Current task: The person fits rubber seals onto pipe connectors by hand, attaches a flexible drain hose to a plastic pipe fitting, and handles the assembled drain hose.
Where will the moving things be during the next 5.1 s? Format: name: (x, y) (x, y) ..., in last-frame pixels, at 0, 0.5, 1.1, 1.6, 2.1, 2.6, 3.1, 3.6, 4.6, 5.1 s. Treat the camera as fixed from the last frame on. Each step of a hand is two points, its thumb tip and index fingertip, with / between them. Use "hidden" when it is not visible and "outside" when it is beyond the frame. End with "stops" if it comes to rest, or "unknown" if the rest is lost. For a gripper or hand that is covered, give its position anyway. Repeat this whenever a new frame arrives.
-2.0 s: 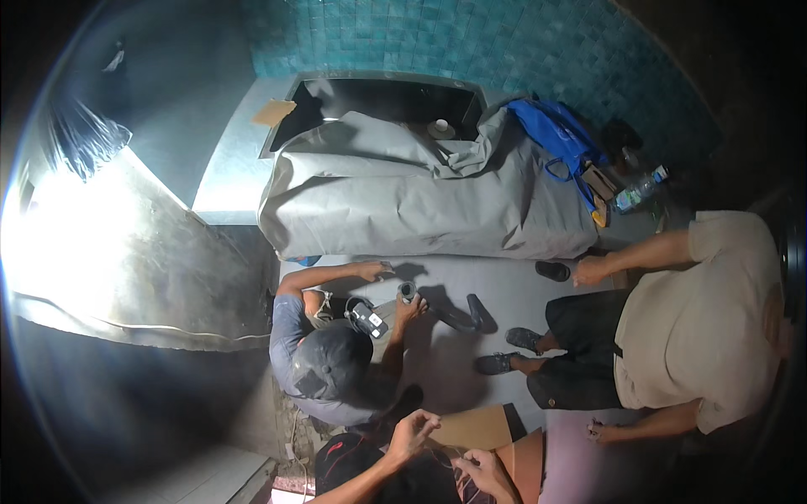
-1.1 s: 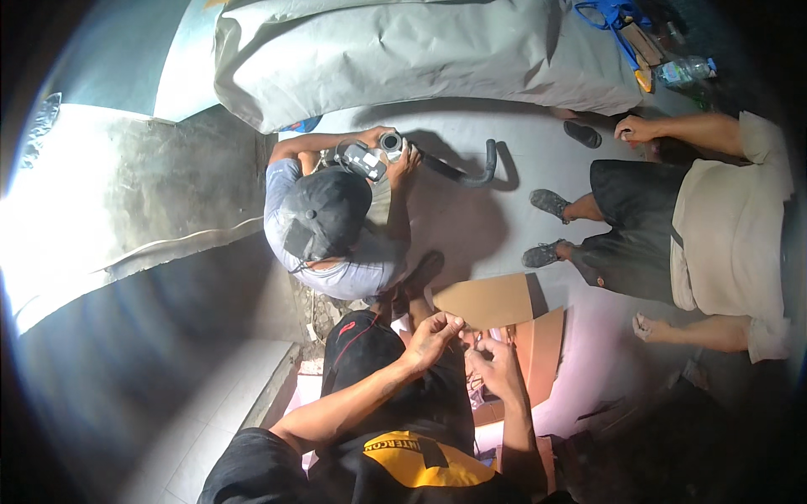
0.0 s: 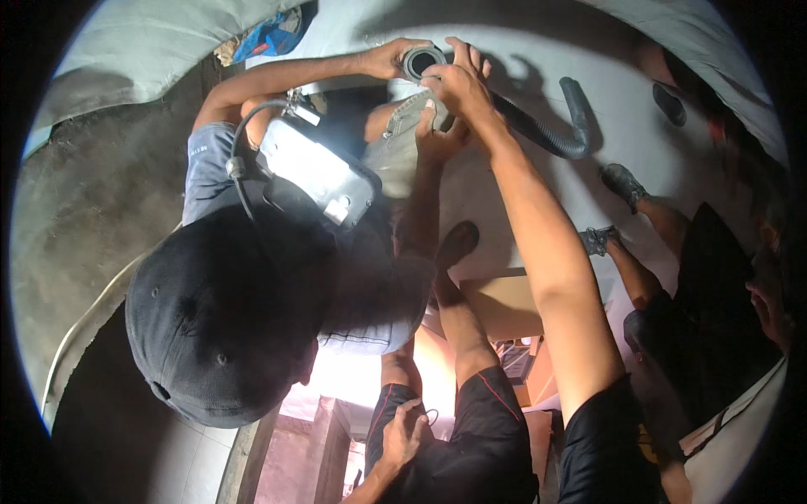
gray corrugated drain hose with pipe fitting: (517, 120) (517, 120) (517, 120) (517, 120) (517, 120) (517, 120) (497, 126) (498, 127) (495, 117) (490, 115)
gray rubber seal ring: (426, 66) (419, 71) (413, 65) (455, 71) (461, 84) (466, 96) (408, 66) stops
thin black rubber O-ring: (429, 417) (429, 416) (426, 415) (422, 410) (418, 238) (410, 69) hidden hidden hidden hidden
left hand: (423, 417)/(414, 400) (423, 418)/(416, 404) (418, 417)/(411, 404) (420, 412)/(411, 399) (449, 154)/(459, 159) (405, 72)/(406, 72) (398, 62)/(389, 63) (404, 68)/(393, 68) (404, 51)/(394, 47) (393, 61)/(387, 52)
right hand: (426, 81)/(424, 73) (430, 88)/(428, 81) (427, 78)/(409, 69) (471, 74)/(469, 73) (528, 214)/(519, 206) (474, 101)/(472, 96) (424, 68)/(432, 72) (427, 66)/(435, 76) (429, 57)/(437, 67) (430, 54)/(432, 57)

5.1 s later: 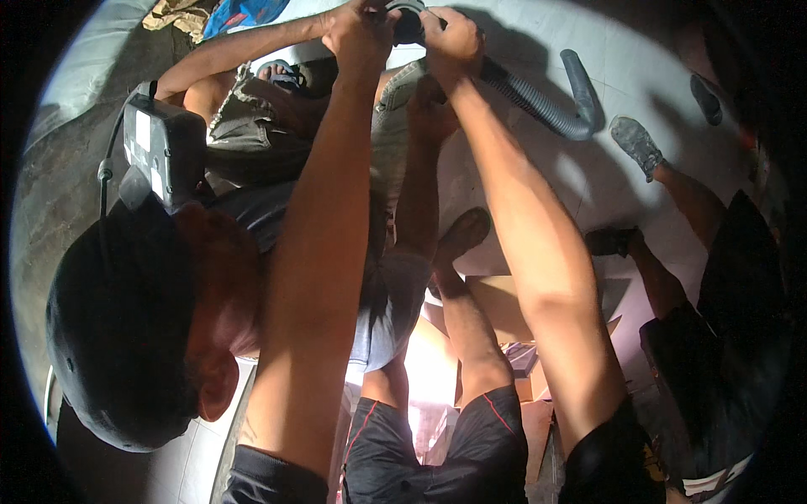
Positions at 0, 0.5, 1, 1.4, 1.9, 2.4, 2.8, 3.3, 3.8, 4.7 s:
gray corrugated drain hose with pipe fitting: (511, 86) (522, 95) (516, 92) (518, 89) (509, 79) (506, 78) (509, 72) (515, 64) (525, 75) (478, 51)
gray rubber seal ring: (407, 19) (407, 20) (403, 16) (405, 16) (404, 11) (403, 9) (409, 4) outside (413, 9) (412, 6)
left hand: (384, 17)/(376, 7) (395, 30)/(391, 42) (397, 27)/(389, 39) (395, 26)/(391, 35) (401, 26)/(391, 31) (401, 23)/(388, 25) (399, 18)/(394, 24) (388, 7)/(395, 21) (401, 15)/(401, 21) (395, 13)/(388, 11)
right hand: (432, 6)/(435, 11) (427, 21)/(427, 8) (428, 20)/(427, 7) (429, 16)/(426, 4) (401, 10)/outside (395, 8)/outside outside outside outside (424, 8)/outside

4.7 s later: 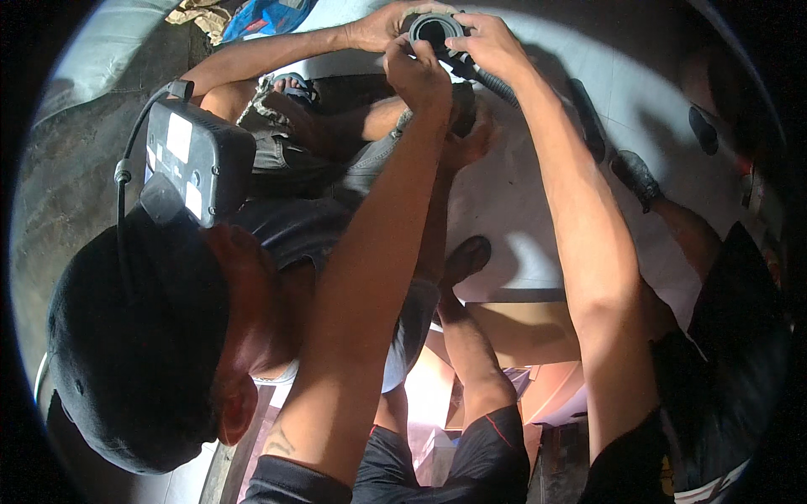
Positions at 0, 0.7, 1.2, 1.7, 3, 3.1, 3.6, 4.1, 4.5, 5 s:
gray corrugated drain hose with pipe fitting: (494, 86) (596, 108) (596, 108) (548, 111) (542, 115) (540, 113) (539, 113) (556, 131) (540, 116) (529, 102)
gray rubber seal ring: (434, 35) (483, 42) (459, 63) (441, 15) (432, 34) (428, 33) (428, 35) (434, 38) (425, 33) (423, 32)
left hand: (417, 41)/(410, 38) (451, 41)/(453, 42) (434, 34)/(445, 39) (432, 14)/(442, 7) (430, 45)/(413, 46) (425, 42)/(413, 48) (410, 32)/(407, 40) (420, 35)/(403, 38) (414, 34)/(418, 40) (413, 32)/(410, 38)
right hand: (446, 38)/(444, 22) (503, 43)/(509, 30) (485, 56)/(481, 44) (444, 20)/(455, 19) (443, 32)/(455, 33) (444, 30)/(455, 30) (443, 33)/(454, 33) (442, 26)/(451, 23) (435, 22)/(444, 21) (427, 24)/(443, 24)

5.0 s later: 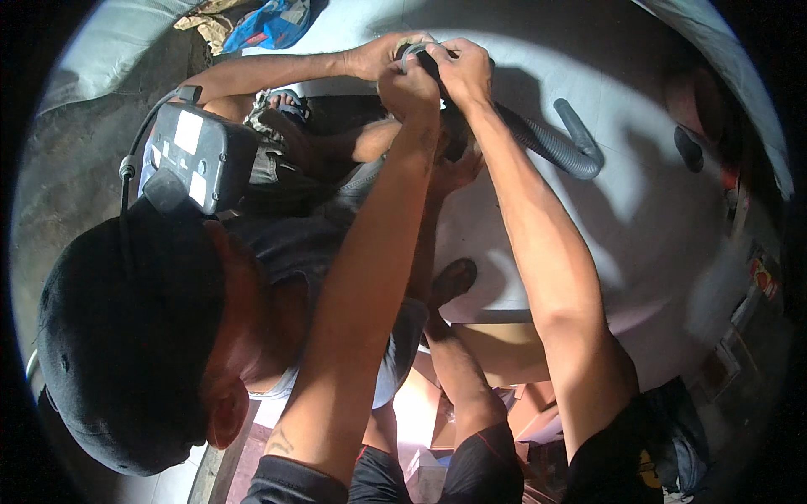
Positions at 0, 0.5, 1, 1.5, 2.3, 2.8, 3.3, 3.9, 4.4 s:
gray corrugated drain hose with pipe fitting: (520, 127) (529, 123) (543, 134) (535, 126) (540, 128) (525, 106) (521, 91) (489, 22) (489, 22)
gray rubber seal ring: (421, 57) (431, 47) (429, 58) (431, 55) (430, 63) (428, 57) (427, 47) (433, 36) (433, 36)
left hand: (412, 57)/(408, 62) (438, 45)/(431, 28) (407, 83)/(395, 82) (417, 65)/(419, 72) (420, 70)/(420, 80) (420, 67)/(421, 82) (418, 59)/(422, 72) (433, 107)/(407, 101) (471, 479)/(473, 464)
right hand: (425, 49)/(440, 49) (435, 43)/(448, 40) (463, 85)/(462, 62) (448, 83)/(441, 66) (454, 84)/(449, 66) (439, 70)/(444, 57) (434, 66)/(442, 41) (499, 123)/(518, 101) (549, 361)/(572, 341)

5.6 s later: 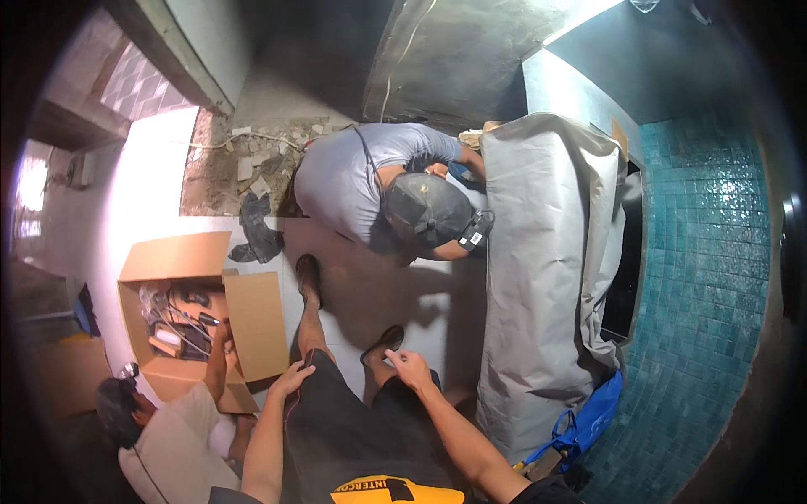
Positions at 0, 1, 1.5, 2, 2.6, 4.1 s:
gray corrugated drain hose with pipe fitting: (465, 267) (465, 267) (465, 267) (415, 306) (399, 310) (397, 314)
gray rubber seal ring: (455, 244) (455, 244) (455, 244) (425, 254) (409, 263) (409, 268)
left hand: (314, 367)/(303, 357) (352, 327)/(353, 332) (442, 258)/(438, 244) (423, 273)/(427, 248) (408, 271)/(408, 259) (408, 278)/(412, 268)
right hand: (388, 351)/(397, 362) (406, 304)/(411, 307) (472, 269)/(474, 263) (428, 273)/(437, 255) (415, 271)/(417, 265) (417, 275)/(419, 271)

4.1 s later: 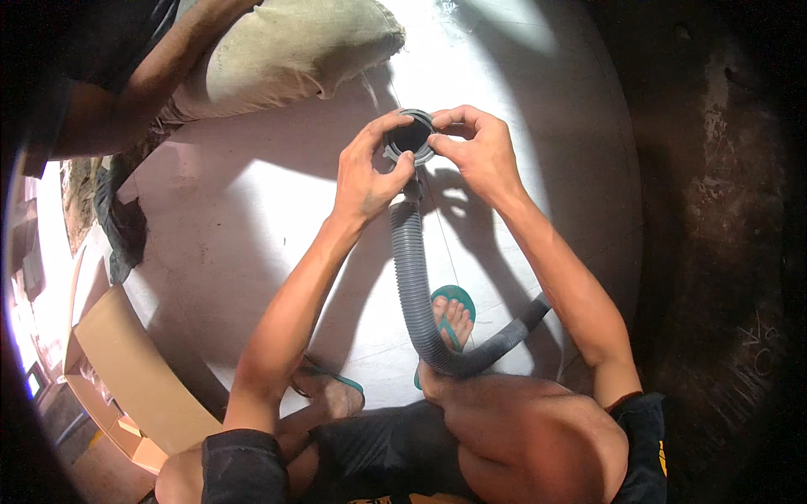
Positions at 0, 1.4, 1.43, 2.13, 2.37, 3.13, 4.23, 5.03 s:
gray corrugated drain hose with pipe fitting: (412, 283) (403, 285) (403, 286) (395, 295) (394, 296) (390, 294) (378, 296) (380, 303)
left hand: (407, 156)/(407, 121) (411, 153)/(405, 118) (411, 153)/(405, 119) (405, 146)/(396, 110) (411, 148)/(402, 110) (398, 149)/(383, 115) (408, 153)/(388, 117) (411, 159)/(403, 122)
right hand: (434, 137)/(435, 127) (432, 125)/(429, 120) (431, 124)/(429, 120) (427, 116)/(425, 116) (430, 116)/(431, 118) (416, 115)/(410, 108) (423, 149)/(395, 103) (433, 128)/(432, 117)

